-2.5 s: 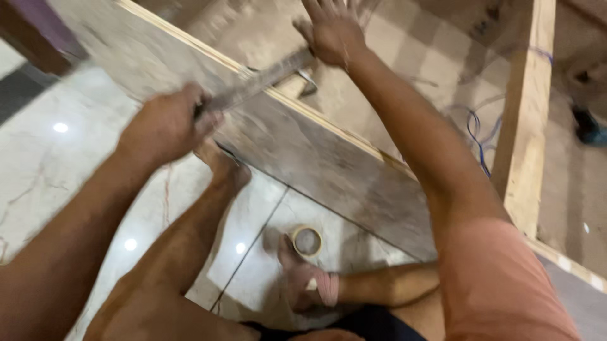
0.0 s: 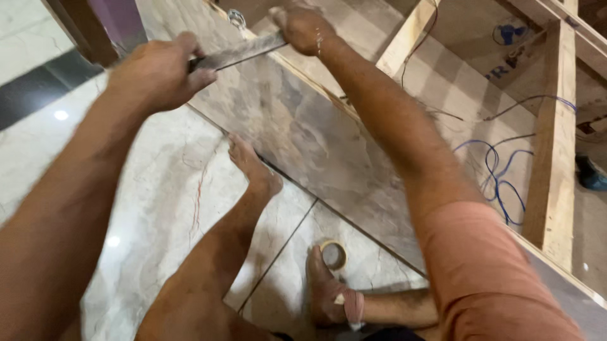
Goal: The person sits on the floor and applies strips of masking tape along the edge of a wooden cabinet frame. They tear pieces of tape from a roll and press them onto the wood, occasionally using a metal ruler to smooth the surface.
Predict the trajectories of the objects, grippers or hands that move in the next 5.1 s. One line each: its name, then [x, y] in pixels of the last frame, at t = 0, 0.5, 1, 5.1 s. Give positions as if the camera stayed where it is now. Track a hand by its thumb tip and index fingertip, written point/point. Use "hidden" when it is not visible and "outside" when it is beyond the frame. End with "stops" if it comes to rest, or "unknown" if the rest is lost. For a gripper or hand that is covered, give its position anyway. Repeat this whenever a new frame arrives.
flat metal file: [237, 53] [228, 37] [218, 21] hidden
left hand: [210, 82]/[191, 62] [267, 104]/[247, 91] [191, 46]/[172, 33] [232, 143]/[239, 148]

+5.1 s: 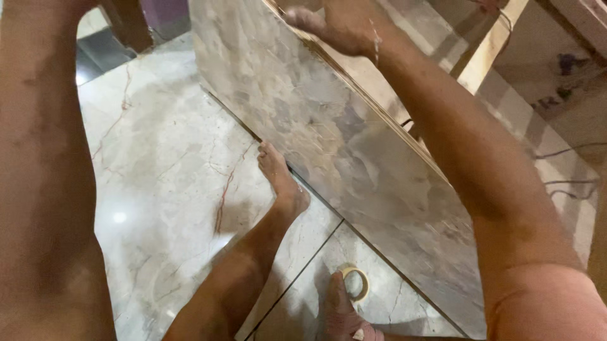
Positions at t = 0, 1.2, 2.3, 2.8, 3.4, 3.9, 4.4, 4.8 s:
flat metal file: hidden [158, 267] [173, 263] stops
left hand: [263, 150]/[268, 154] [148, 272]/[138, 266] [264, 148]/[265, 151] [262, 148]/[267, 147] [263, 149]/[267, 148] [331, 165]/[290, 165] [349, 207]/[311, 188] [347, 285]/[338, 276]

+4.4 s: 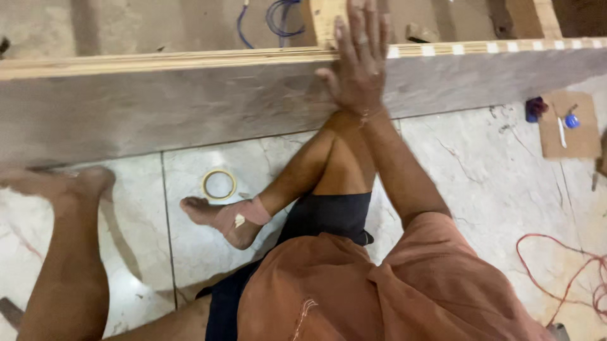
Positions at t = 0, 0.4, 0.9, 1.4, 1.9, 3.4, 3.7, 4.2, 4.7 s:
roll of masking tape: [218, 184] [218, 181] [213, 175] [250, 186] [255, 181] [263, 199] [271, 207] [285, 195] [304, 165]
left hand: [75, 152]/[36, 170] [227, 185]/[217, 185] [224, 179]/[218, 180] [257, 208]/[254, 199] [266, 209]/[262, 199] [237, 227]/[242, 211] [256, 228]/[254, 224] [285, 212]/[280, 197] [309, 179]/[291, 139]
right hand: [311, 75]/[331, 20] [264, 194]/[248, 175] [272, 142]/[283, 112] [311, 158]/[308, 145] [287, 188]/[280, 171] [299, 186]/[292, 183] [292, 191]/[287, 190] [301, 179]/[304, 174] [319, 155]/[321, 148]

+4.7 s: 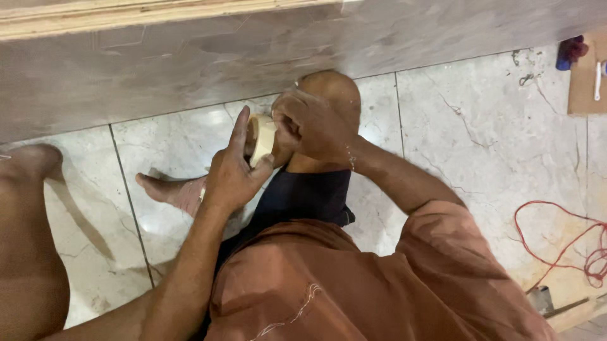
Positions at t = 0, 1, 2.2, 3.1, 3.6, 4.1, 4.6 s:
roll of masking tape: [260, 141] [308, 71] [256, 77] [267, 62] [272, 84] stops
left hand: [269, 157]/[244, 106] [303, 36]/[299, 27] [267, 89]/[253, 64] [269, 54]/[259, 41] [259, 49]/[264, 48] [240, 45]/[252, 46] [244, 37]/[254, 35]

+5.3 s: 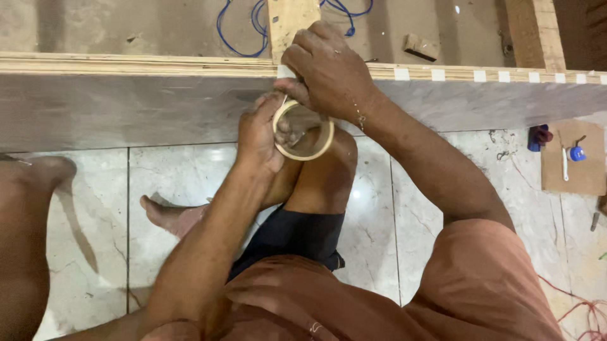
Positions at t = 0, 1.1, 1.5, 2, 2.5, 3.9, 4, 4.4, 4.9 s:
roll of masking tape: [303, 130] [259, 122] [260, 125] [262, 125] [269, 128] [225, 115] [228, 118] [232, 123] [237, 132]
left hand: [284, 96]/[291, 104] [253, 96]/[251, 95] [252, 90]/[250, 91] [251, 93]/[259, 97] [253, 95]/[265, 99] [230, 107]/[221, 99] [226, 91]/[221, 90] [218, 84]/[218, 87] [218, 93]/[227, 101]
right hand: [279, 87]/[292, 63] [249, 60]/[257, 59] [244, 51]/[251, 44] [243, 62]/[253, 59] [248, 89]/[260, 64] [226, 80]/[235, 79] [216, 58]/[228, 57] [211, 51]/[207, 29] [217, 83]/[223, 61]

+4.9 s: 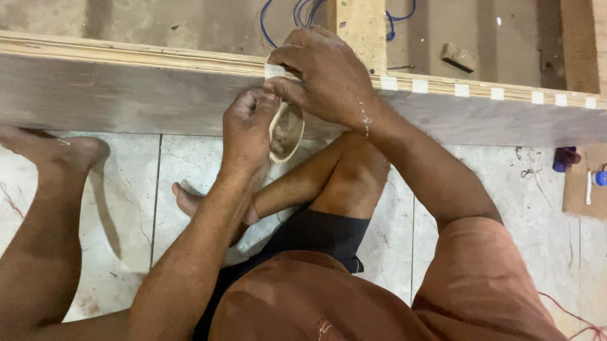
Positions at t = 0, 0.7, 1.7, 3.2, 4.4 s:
roll of masking tape: [285, 132] [264, 143] [243, 118] [206, 130] [199, 116]
left hand: [273, 92]/[279, 100] [257, 122]/[263, 113] [232, 73]/[235, 85] [210, 137]/[202, 108] [188, 72]/[191, 75]
right hand: [274, 82]/[281, 60] [273, 96]/[260, 24] [227, 39]/[243, 43] [221, 108]/[211, 33] [181, 35]/[197, 35]

